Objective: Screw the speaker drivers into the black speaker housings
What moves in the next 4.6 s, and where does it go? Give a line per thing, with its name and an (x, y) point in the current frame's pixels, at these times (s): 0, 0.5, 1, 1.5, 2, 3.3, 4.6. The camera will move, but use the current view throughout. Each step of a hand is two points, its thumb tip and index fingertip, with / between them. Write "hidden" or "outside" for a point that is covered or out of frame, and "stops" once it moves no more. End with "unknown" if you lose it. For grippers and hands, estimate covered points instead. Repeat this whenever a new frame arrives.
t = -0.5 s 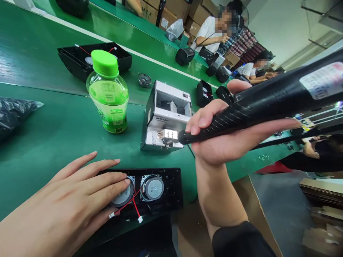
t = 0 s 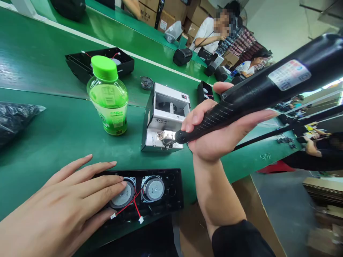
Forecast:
black electric screwdriver: (257, 93) (257, 91) (252, 142) (197, 140) (182, 159) (238, 99) (153, 233)
right hand: (315, 79)/(213, 88) (316, 103)/(209, 88) unknown

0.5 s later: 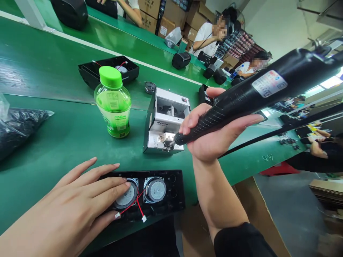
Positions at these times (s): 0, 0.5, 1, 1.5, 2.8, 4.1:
black electric screwdriver: (249, 96) (242, 142) (194, 141) (182, 159) (232, 103) (156, 224)
left hand: (111, 200)/(127, 189) (116, 196)/(130, 189) (114, 199)/(132, 191) (120, 197)/(133, 192) stops

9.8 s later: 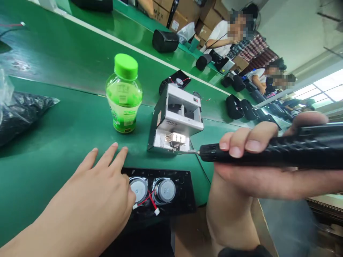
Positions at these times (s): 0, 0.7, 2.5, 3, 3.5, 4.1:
black electric screwdriver: (276, 151) (296, 103) (273, 100) hidden hidden hidden
left hand: (127, 193)/(123, 197) (130, 180)/(121, 187) (108, 208)/(113, 164) (114, 212)/(118, 165) (112, 212)/(119, 166) (111, 214)/(123, 165)

